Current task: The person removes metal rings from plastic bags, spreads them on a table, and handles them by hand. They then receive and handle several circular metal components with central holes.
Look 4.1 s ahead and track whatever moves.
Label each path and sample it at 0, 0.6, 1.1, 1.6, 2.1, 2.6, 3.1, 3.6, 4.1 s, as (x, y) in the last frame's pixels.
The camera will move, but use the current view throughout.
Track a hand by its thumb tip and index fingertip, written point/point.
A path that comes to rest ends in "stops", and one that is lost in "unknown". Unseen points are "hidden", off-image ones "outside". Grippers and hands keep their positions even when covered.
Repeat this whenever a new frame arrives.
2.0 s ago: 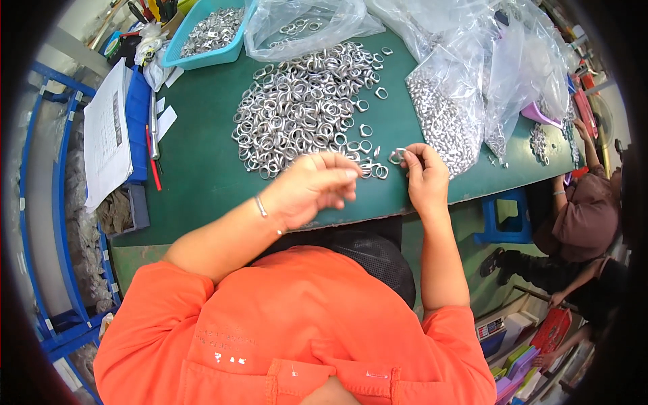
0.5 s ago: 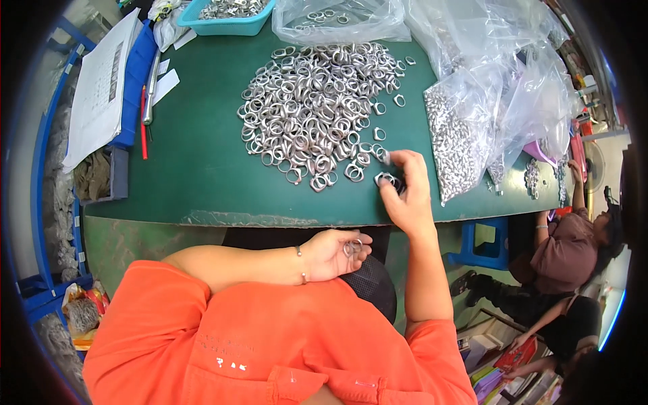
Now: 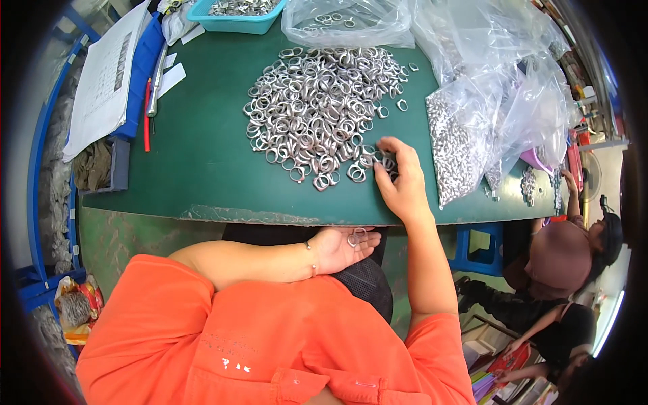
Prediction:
right hand: (383, 165)/(386, 142) (370, 169)/(374, 157) (377, 169)/(379, 151) (353, 212)/(354, 203) (344, 182)/(339, 166) (388, 190)/(395, 171) (378, 188)/(380, 165) (365, 192)/(366, 172) (346, 195)/(350, 180)

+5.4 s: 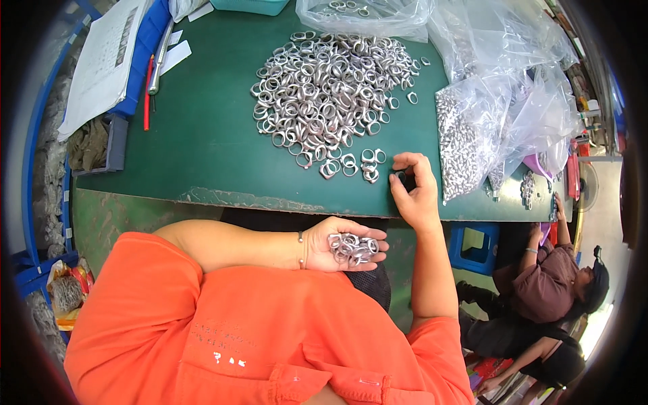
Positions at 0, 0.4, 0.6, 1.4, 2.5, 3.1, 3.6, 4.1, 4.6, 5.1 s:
first handful of silver rings: (352, 248) (342, 210) (320, 112) hidden hidden hidden hidden hidden hidden hidden
left hand: (364, 229)/(382, 236) (350, 180)/(375, 181) (319, 80)/(344, 73) (385, 161)/(394, 174) (328, 204)/(346, 210) (337, 207)/(355, 217) (336, 206)/(353, 215) (336, 206)/(355, 215) stops
right hand: (390, 179)/(397, 160) (381, 179)/(388, 166) (381, 173)/(386, 155) (368, 153)/(375, 135) (330, 221)/(327, 211) (377, 182)/(370, 172) (385, 177)/(387, 166) (382, 176)/(376, 155) (357, 172)/(362, 153) (344, 143)/(341, 114)

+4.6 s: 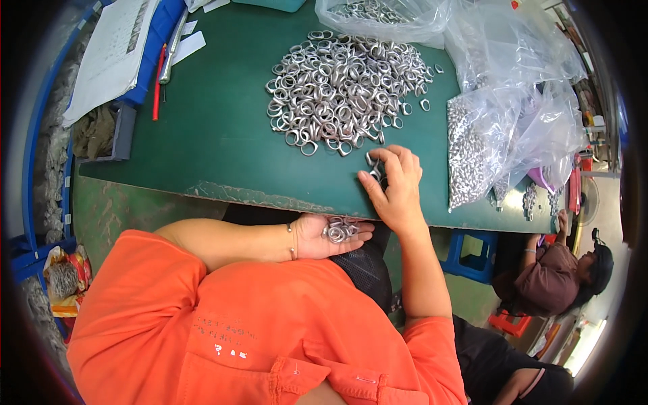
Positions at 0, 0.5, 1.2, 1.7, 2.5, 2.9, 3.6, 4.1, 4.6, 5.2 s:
second handful of silver rings: (340, 230) (339, 233) (339, 234) (339, 233) (339, 233) (337, 233) (339, 250) (337, 246) (324, 206) (338, 188)
silver metal ring: hidden hidden hidden hidden hidden hidden hidden (388, 177) (425, 165) (364, 157)
left hand: (347, 204)/(366, 216) (344, 206)/(366, 218) (345, 208)/(366, 219) (348, 208)/(366, 218) (347, 207)/(367, 218) (349, 204)/(367, 212) (357, 231)/(367, 245) (357, 222)/(369, 240) (338, 175)/(355, 182) (345, 155)/(365, 167)
right hand: (368, 176)/(374, 156) (358, 146)/(357, 117) (430, 168)/(429, 156) (391, 178)/(392, 158) (366, 186)/(371, 165) (355, 217)/(351, 207) (406, 172)/(404, 157) (392, 189)/(393, 173) (427, 167)/(427, 163) (377, 168)/(380, 160)

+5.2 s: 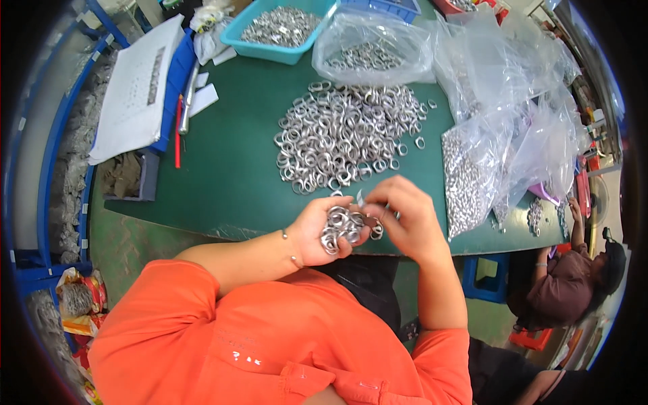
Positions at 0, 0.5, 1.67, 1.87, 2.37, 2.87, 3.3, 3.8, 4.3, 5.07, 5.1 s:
third handful of silver rings: hidden hidden hidden hidden (329, 226) (338, 229) (342, 228) (339, 231) (333, 233) (340, 279) (339, 276)
bunch of circular metal components: hidden hidden hidden hidden (536, 245) (536, 245) (536, 245) (519, 243) (507, 236) (373, 205) (373, 205)
silver metal ring: (360, 199) hidden (405, 219) (393, 223) hidden hidden hidden hidden hidden hidden hidden
left hand: (346, 198)/(364, 207) (367, 32)/(378, 31) (270, 21)/(272, 20) (357, 137)/(365, 165) (345, 211)/(343, 223) (357, 201)/(366, 221) (356, 212)/(357, 226) (354, 211)/(355, 226) (348, 214)/(350, 228) (353, 263)/(363, 276) (353, 260)/(364, 271)
right hand: (373, 208)/(375, 201) (429, 217)/(428, 214) (409, 223)/(408, 217) (397, 226)/(395, 215) (369, 223)/(376, 219) (361, 228)/(369, 218) (516, 269)/(510, 251) (523, 252)/(530, 233) (518, 235)/(520, 226) (417, 213)/(414, 203) (422, 215)/(420, 205)

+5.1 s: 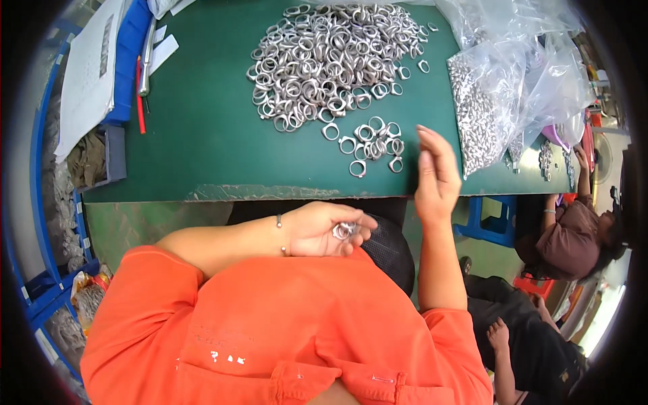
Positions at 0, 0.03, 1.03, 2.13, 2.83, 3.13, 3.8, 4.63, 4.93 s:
third handful of silver rings: (345, 230) (344, 226) (347, 218) stops
left hand: (359, 211)/(371, 224) (358, 207)/(373, 219) (359, 191)/(378, 195) (357, 195)/(375, 202) stops
right hand: (429, 149)/(425, 137) (435, 151)/(432, 139) (386, 185)/(383, 179) (402, 152)/(406, 142) (394, 139)/(387, 117) (385, 144)/(364, 127) (372, 157)/(372, 141) (381, 144)/(379, 139) (381, 141)/(379, 137)

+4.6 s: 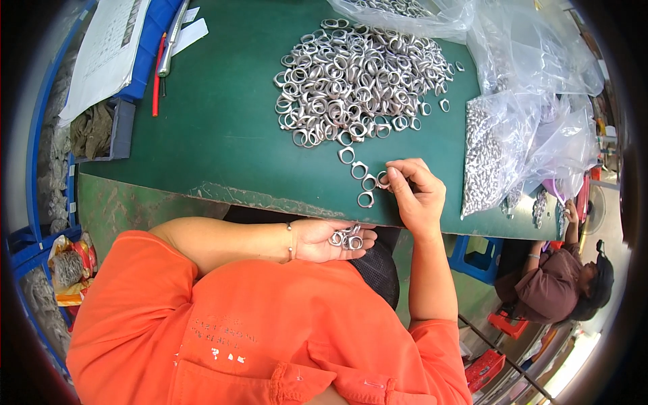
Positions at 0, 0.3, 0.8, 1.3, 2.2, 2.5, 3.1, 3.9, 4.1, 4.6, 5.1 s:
third handful of silver rings: (347, 238) (346, 238) (347, 238) (350, 236) (350, 237) (346, 240) (338, 249) hidden hidden hidden hidden
bunch of circular metal components: (386, 180) (385, 180) (369, 183) hidden hidden hidden hidden hidden hidden hidden hidden
silver metal ring: hidden hidden hidden hidden hidden hidden (387, 157) (399, 179) (415, 161) hidden hidden
left hand: (356, 216)/(371, 225) (355, 216)/(369, 225) (357, 215)/(372, 224) (355, 215)/(372, 223) (355, 214)/(373, 224) (349, 211)/(364, 217) (356, 226)/(367, 244) outside (427, 151)/(426, 121) (381, 114)/(385, 110) (333, 69)/(333, 63)
right hand: (389, 172)/(389, 168) (390, 170)/(389, 166) (363, 190)/(364, 167) (363, 155)/(364, 146) (358, 178)/(362, 159) (332, 245)/(328, 240) (392, 157)/(395, 151) (401, 179)/(404, 175) (415, 160)/(415, 157) (520, 135)/(517, 122) (456, 131)/(457, 123)

